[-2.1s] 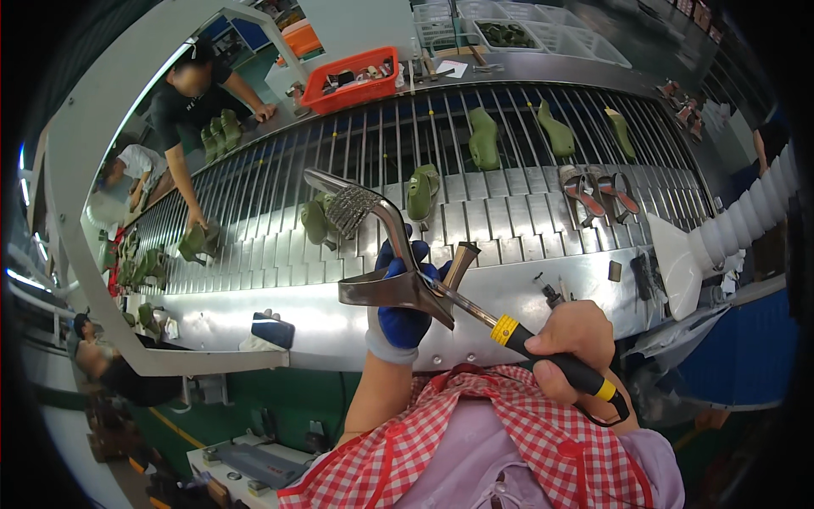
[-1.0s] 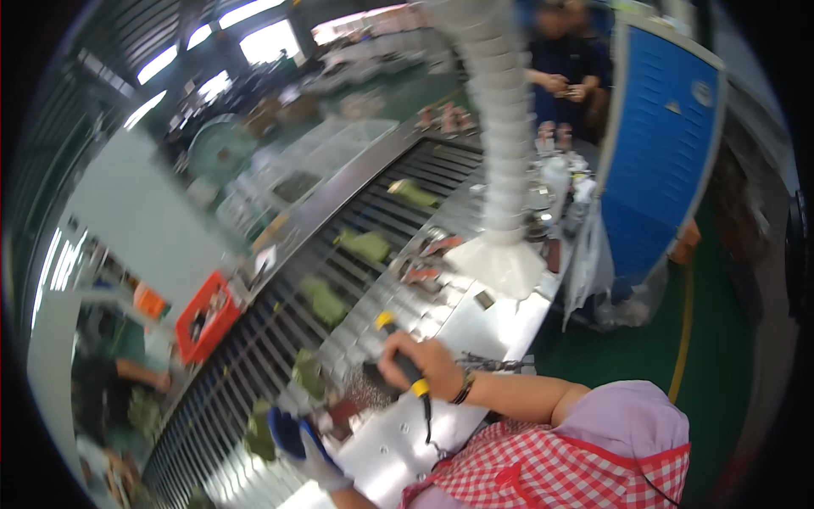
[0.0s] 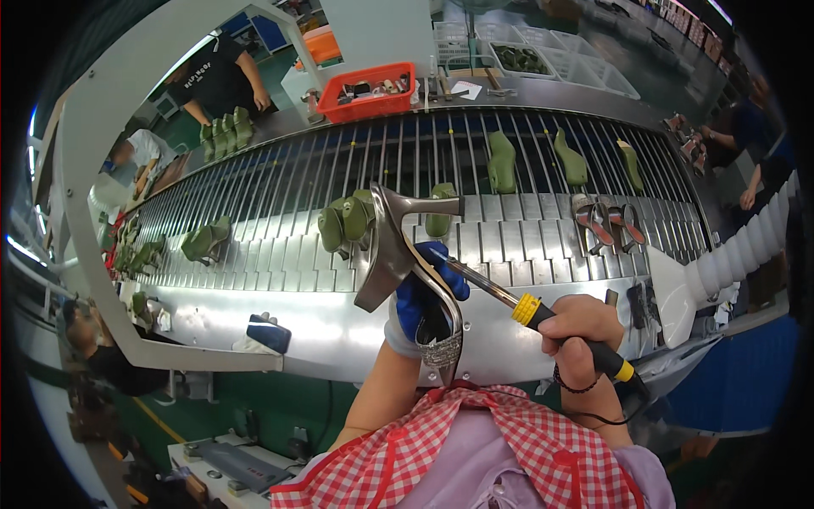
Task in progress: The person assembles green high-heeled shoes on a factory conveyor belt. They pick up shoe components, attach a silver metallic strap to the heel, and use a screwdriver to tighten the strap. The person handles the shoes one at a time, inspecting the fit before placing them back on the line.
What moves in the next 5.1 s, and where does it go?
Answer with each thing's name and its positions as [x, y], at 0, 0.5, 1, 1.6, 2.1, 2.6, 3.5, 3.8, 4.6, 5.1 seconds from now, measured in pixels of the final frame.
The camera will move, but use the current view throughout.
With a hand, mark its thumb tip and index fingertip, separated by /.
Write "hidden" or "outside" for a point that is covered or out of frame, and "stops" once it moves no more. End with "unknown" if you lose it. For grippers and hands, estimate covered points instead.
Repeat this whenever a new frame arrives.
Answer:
metallic high-heeled sandal with rhinestone strap: [413, 270] [414, 274] [387, 271] [371, 278] [392, 293] [457, 346] [545, 223] stops
yellow and black soldering iron: [537, 316] [527, 325] [522, 341] [520, 316] [508, 338] [521, 340] stops
metallic high-heeled sandal with rhinestone strap: [441, 216] [441, 216] [441, 216] [441, 216] [441, 216] [441, 216] [441, 216] [454, 216] [403, 254] [358, 316]
green plastic shoe last: [440, 209] [440, 209] [440, 209] [440, 209] [440, 209] [440, 209] [440, 209] [452, 208] [402, 251] [364, 318]
left hand: [402, 268]/[439, 249] [405, 276]/[444, 255] [377, 277]/[407, 243] [381, 265]/[391, 245] [407, 267]/[422, 267] [466, 318]/[482, 306] [371, 287]/[375, 282] [402, 295]/[406, 286] [393, 259]/[420, 252] [402, 270]/[395, 259]
right hand: [570, 345]/[546, 327] [545, 351]/[529, 338] [542, 365]/[527, 354] [527, 331]/[515, 318] [517, 357]/[504, 342] [502, 323]/[494, 308] [454, 224]/[475, 207] [461, 218]/[467, 209] [453, 321]/[455, 307] [462, 338]/[468, 339]

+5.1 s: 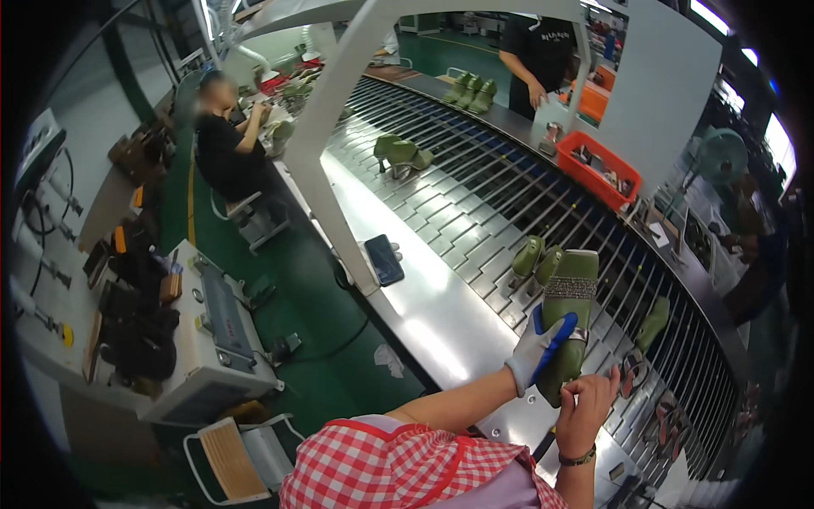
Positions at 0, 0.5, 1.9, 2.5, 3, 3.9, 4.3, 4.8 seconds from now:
metallic high-heeled sandal with rhinestone strap: [566, 318] [586, 346] [650, 350] [629, 346] [620, 347] [612, 335] [610, 329] [605, 268]
green plastic shoe last: [566, 323] [555, 338] [621, 339] [599, 335] [592, 343] [579, 333] [573, 330] [556, 352]
left hand: [571, 316]/[562, 304] [570, 322]/[593, 352] [610, 308]/[622, 295] [605, 319]/[622, 316] [588, 306]/[605, 310] [586, 308]/[606, 306] [566, 294]/[585, 302] [558, 250]/[567, 259]
right hand: [566, 394]/[573, 397] [636, 362]/[628, 361] [620, 389]/[625, 369] [587, 398]/[606, 385] [576, 400]/[597, 387] [558, 410]/[584, 374] [554, 400]/[557, 378] [551, 406]/[549, 397]

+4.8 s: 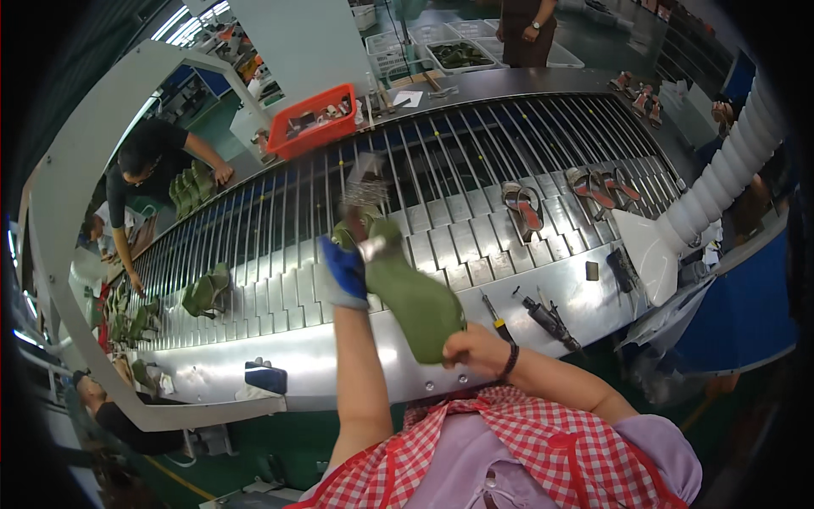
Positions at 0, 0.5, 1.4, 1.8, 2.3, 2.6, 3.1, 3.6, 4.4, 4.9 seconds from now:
metallic high-heeled sandal with rhinestone strap: [360, 210] [351, 282] [394, 251] [417, 230] [503, 215] [512, 211] stops
green plastic shoe last: [412, 295] [438, 224] [432, 159] stops
metallic high-heeled sandal with rhinestone strap: hidden [378, 237] [378, 237] [378, 237] [378, 237] [378, 237] [378, 232] [373, 257] [292, 303] [277, 312]
green plastic shoe last: hidden [375, 229] [375, 229] [375, 229] [375, 229] [375, 229] [376, 224] [374, 247] [291, 304] [280, 312]
metallic high-heeled sandal with rhinestone strap: hidden hidden [355, 248] [355, 248] [355, 248] [356, 244] [310, 258] stops
green plastic shoe last: [348, 241] [348, 241] [348, 241] [348, 241] [348, 241] [347, 237] [304, 251] [312, 250] stops
left hand: [317, 246]/[332, 240] [314, 300]/[322, 319] [398, 280]/[419, 258] [424, 270]/[434, 252] [371, 279]/[353, 275] [376, 254]/[342, 251] [315, 267]/[299, 256] [335, 289]/[326, 287] [282, 313]/[306, 281] [272, 324]/[283, 291]
right hand: [441, 350]/[433, 346] [431, 268]/[429, 251] [420, 335]/[424, 291] [442, 297]/[448, 258] [497, 232]/[508, 220] [419, 244]/[428, 221] [383, 242]/[396, 219] [390, 253]/[390, 247] [359, 340]/[351, 327] [363, 346]/[361, 338]

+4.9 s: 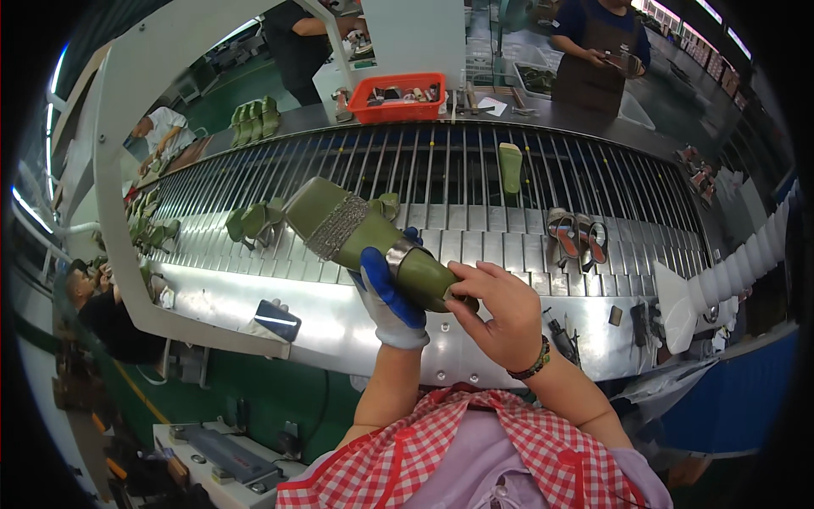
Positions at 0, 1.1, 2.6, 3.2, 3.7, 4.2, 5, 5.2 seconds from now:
metallic high-heeled sandal with rhinestone strap: [366, 246] [363, 251] [459, 310] [418, 272] [460, 223] [448, 233] [445, 243] [445, 245]
green plastic shoe last: [371, 246] [365, 250] [431, 328] [412, 284] [467, 225] [456, 236] [460, 252] [459, 256]
left hand: [359, 255]/[372, 229] [380, 264]/[358, 238] [402, 293]/[481, 290] [375, 268]/[438, 240] [405, 242]/[400, 218] [394, 244]/[413, 242] [395, 245]/[403, 240] [396, 247]/[404, 254]
right hand: [454, 300]/[461, 289] [476, 285]/[479, 273] [488, 288]/[474, 269] [481, 326]/[477, 264] [482, 290]/[491, 255] [472, 294]/[480, 268] [470, 323]/[460, 279] [466, 324]/[450, 298]

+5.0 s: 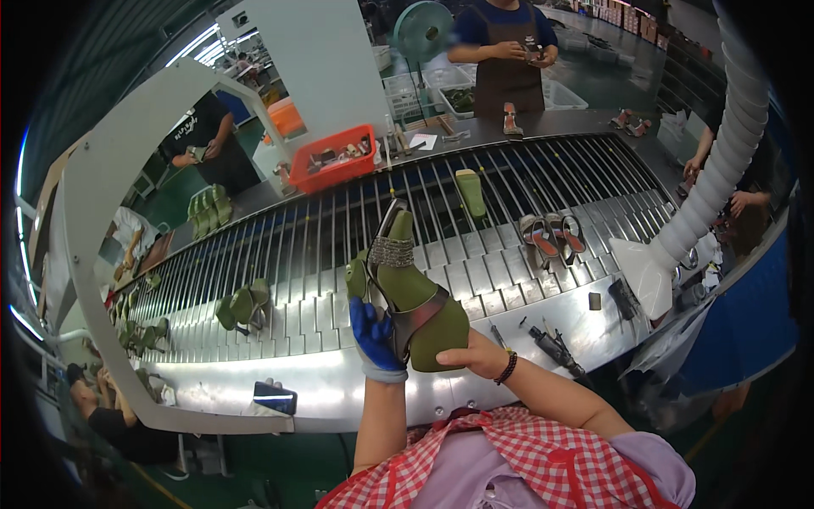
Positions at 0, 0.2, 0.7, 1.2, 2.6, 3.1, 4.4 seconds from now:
yellow and black soldering iron: [500, 340] [500, 340] [500, 340] [500, 340] [516, 285] [454, 322] [474, 335]
metallic high-heeled sandal with rhinestone strap: [397, 293] [398, 294] [345, 275] [391, 379] [390, 317] [388, 319] [358, 321]
green plastic shoe last: [417, 295] [420, 299] [416, 345] [435, 260] [422, 205] stops
left hand: [355, 306]/[362, 299] [357, 307]/[366, 311] [316, 304]/[325, 315] [356, 382]/[368, 384] [386, 332]/[404, 308] [388, 335]/[402, 313] [355, 335]/[366, 316]
right hand: [438, 359]/[422, 321] [438, 360]/[419, 340] [437, 371]/[418, 370] [434, 292]/[443, 280] [546, 302]/[543, 289] [498, 363]/[489, 339] [487, 360]/[475, 348]

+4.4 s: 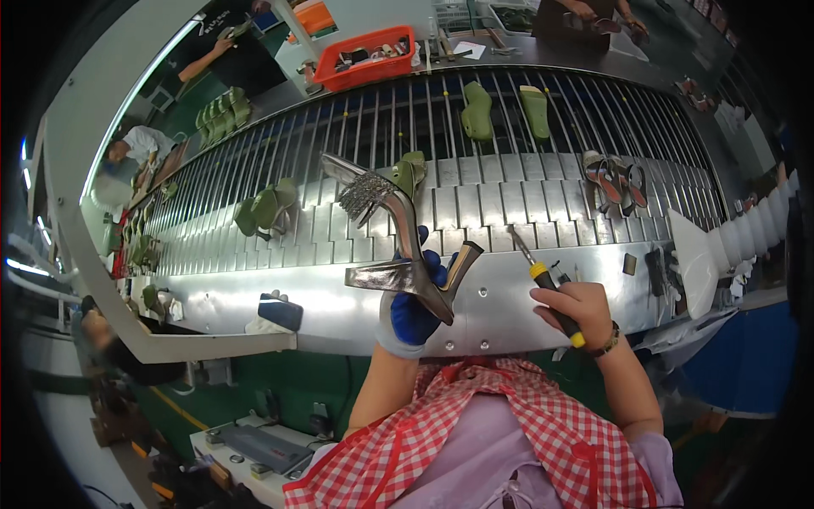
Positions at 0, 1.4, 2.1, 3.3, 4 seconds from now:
yellow and black soldering iron: [544, 282] [536, 304] stops
metallic high-heeled sandal with rhinestone strap: [404, 242] [434, 372] [452, 374] [446, 372] [416, 376]
left hand: [400, 259]/[415, 236] [412, 386]/[402, 368] [444, 366]/[437, 362] [438, 363]/[434, 362] [404, 375]/[396, 374]
right hand: [546, 311]/[539, 296] [464, 378]/[463, 367] [461, 372]/[465, 366] [454, 370]/[456, 362] [429, 373]/[430, 364]

